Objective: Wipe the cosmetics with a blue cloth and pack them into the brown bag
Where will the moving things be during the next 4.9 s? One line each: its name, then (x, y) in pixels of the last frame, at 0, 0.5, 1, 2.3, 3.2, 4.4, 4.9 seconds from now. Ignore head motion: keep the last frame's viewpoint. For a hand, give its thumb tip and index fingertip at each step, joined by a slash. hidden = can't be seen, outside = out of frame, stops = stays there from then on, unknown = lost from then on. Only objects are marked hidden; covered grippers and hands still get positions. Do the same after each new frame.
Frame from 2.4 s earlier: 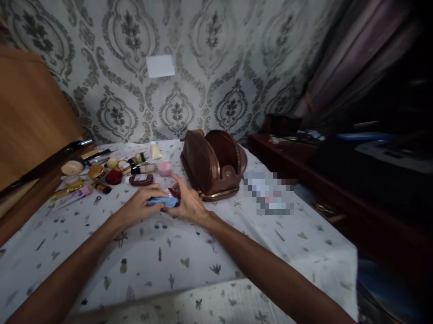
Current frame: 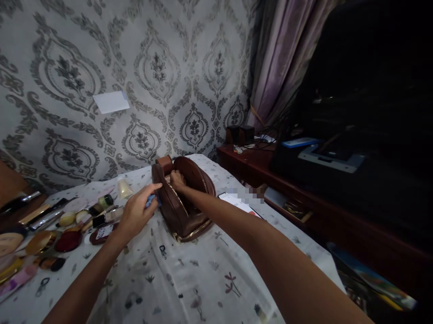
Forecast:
blue cloth: (150, 200) (154, 185) (145, 194) hidden hidden hidden (150, 205)
brown leather bag: (183, 197) (187, 198) (184, 205) (188, 210) (187, 206) (184, 202) (185, 201)
left hand: (156, 198)/(163, 187) (156, 187)/(167, 178) (146, 194)/(154, 189) (153, 200)/(160, 191) (152, 203)/(157, 193) (154, 204)/(158, 184) (154, 205)/(158, 184)
right hand: (165, 185)/(169, 176) (191, 169)/(188, 159) (193, 172)/(186, 165) (152, 167)/(157, 164) (153, 165)/(157, 157) (164, 189)/(168, 184) unknown

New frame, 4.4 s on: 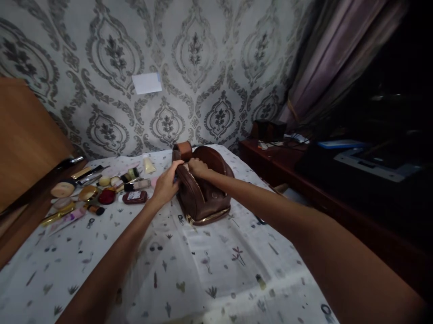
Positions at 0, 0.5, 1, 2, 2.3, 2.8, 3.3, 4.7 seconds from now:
blue cloth: hidden (176, 180) hidden hidden (128, 181) (137, 178) (145, 176) (138, 219)
cream tube with white cap: (149, 166) (149, 166) (149, 166) (149, 166) (149, 166) (149, 165) (150, 164) (155, 232)
left hand: (179, 179)/(184, 163) (178, 180)/(185, 162) (132, 185)/(137, 182) (129, 193)/(134, 190) (130, 180)/(134, 180) (152, 163)/(149, 161) (153, 169)/(146, 165) (143, 206)/(151, 203)

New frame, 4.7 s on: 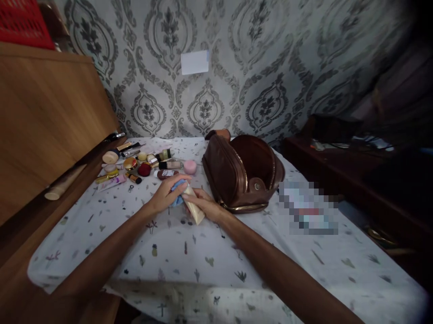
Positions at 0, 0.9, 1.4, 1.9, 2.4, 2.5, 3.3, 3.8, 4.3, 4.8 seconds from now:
blue cloth: (178, 191) (165, 201) (167, 194) (166, 193) (168, 193) (169, 193) (180, 197) (180, 198) (178, 196) (175, 190)
cream tube with white cap: (193, 206) (182, 205) (190, 203) (190, 204) (189, 203) (189, 201) (193, 198) stops
left hand: (185, 180)/(189, 180) (180, 183)/(178, 186) (180, 187)/(181, 184) (179, 187)/(180, 184) unknown
right hand: (181, 194)/(183, 198) (174, 212)/(177, 197) (179, 197)/(180, 194) (181, 191)/(178, 189) (182, 187)/(180, 192) (185, 184)/(181, 191) (191, 183)/(189, 184) (192, 183)/(191, 186) (189, 185)/(187, 188) (188, 185)/(188, 186)

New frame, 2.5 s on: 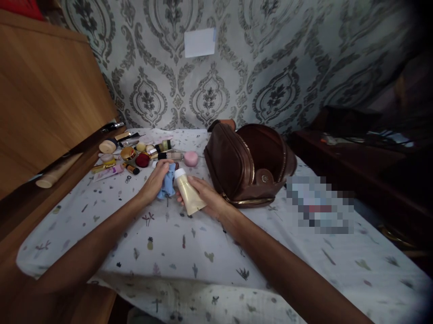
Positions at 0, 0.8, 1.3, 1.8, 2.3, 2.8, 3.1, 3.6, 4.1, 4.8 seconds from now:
blue cloth: (167, 184) (179, 188) (179, 189) (177, 187) (174, 181) (179, 185) (180, 187) (176, 182) (182, 197) (166, 176)
cream tube with white cap: (189, 193) (193, 189) (194, 191) (192, 190) (194, 191) (194, 191) (196, 191) (194, 193) (199, 182) (184, 180)
left hand: (168, 165)/(173, 164) (187, 187)/(189, 185) (188, 188)/(189, 185) (185, 184)/(184, 181) (181, 178)/(181, 174) (185, 184)/(186, 181) (188, 187)/(186, 183) (182, 179)/(179, 176) (191, 188)/(187, 191) (174, 170)/(174, 169)
right hand: (184, 174)/(180, 182) (191, 173)/(189, 175) (193, 173)/(191, 177) (189, 175)/(187, 179) (188, 175)/(187, 177) (193, 173)/(192, 176) (191, 171)/(189, 179) (187, 175)/(188, 176) (204, 166)/(197, 167) (186, 180)/(194, 174)

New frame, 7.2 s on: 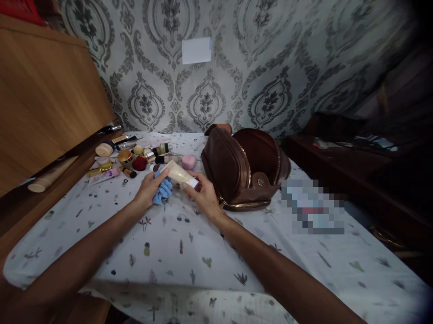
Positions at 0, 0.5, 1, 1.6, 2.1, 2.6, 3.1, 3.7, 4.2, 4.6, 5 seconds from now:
blue cloth: (163, 189) (181, 177) (165, 181) (166, 183) (170, 186) (176, 195) (179, 191) (179, 191) (179, 192) (163, 164) (168, 168)
cream tube with white cap: (180, 175) (189, 181) (180, 183) (184, 180) (187, 179) (204, 167) (271, 143) hidden hidden hidden hidden
maroon bottle with white label: (160, 167) (160, 167) (160, 167) (160, 167) (160, 167) (160, 167) (160, 167) (160, 167) (160, 167) (160, 167) (170, 174)
left hand: (170, 167)/(166, 181) (177, 181)/(182, 176) (173, 172)/(169, 173) (173, 174)/(172, 173) (176, 170)/(175, 173) (185, 178)/(185, 179) (188, 178)/(185, 186) (187, 180)/(186, 186) (187, 180)/(185, 186) (164, 159)/(164, 162) (167, 166)/(167, 167)
right hand: (182, 184)/(185, 176) (182, 185)/(184, 178) (183, 186)/(184, 176) (189, 179)/(193, 172) (193, 175)/(195, 167) (209, 165)/(213, 155) (271, 156)/(285, 146) (244, 165)/(240, 183) (248, 167)/(239, 182) (254, 180)/(258, 162) (194, 199)/(186, 192)

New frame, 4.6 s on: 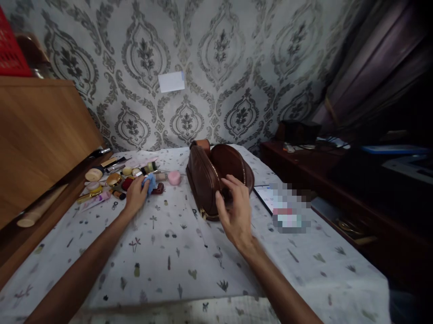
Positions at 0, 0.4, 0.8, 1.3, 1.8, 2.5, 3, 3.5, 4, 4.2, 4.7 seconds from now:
blue cloth: (150, 184) (155, 186) (154, 200) (158, 205) (144, 202) (150, 201) (157, 197) (166, 209) (165, 215) (163, 204) (172, 223)
maroon bottle with white label: (157, 189) (157, 192) (163, 207) (164, 210) (159, 207) (164, 205) (166, 208) (166, 204) (172, 204) (168, 208) (173, 206)
left hand: (149, 180)/(150, 181) (153, 185)/(155, 186) (155, 192)/(158, 190) (159, 203)/(163, 202) (145, 194)/(147, 193) (153, 193)/(153, 188) (158, 190)/(161, 185) (160, 203)/(169, 202) (163, 208)/(171, 208) (159, 200)/(166, 195) (170, 222)/(180, 226)
right hand: (219, 195)/(220, 180) (175, 215)/(168, 210) (162, 214)/(164, 202) (160, 217)/(164, 206) (160, 217)/(164, 205) (154, 213)/(161, 195) (165, 194)/(167, 189) (169, 189)/(170, 190) (172, 187)/(177, 189) (168, 190)/(172, 190) (171, 187)/(174, 192)

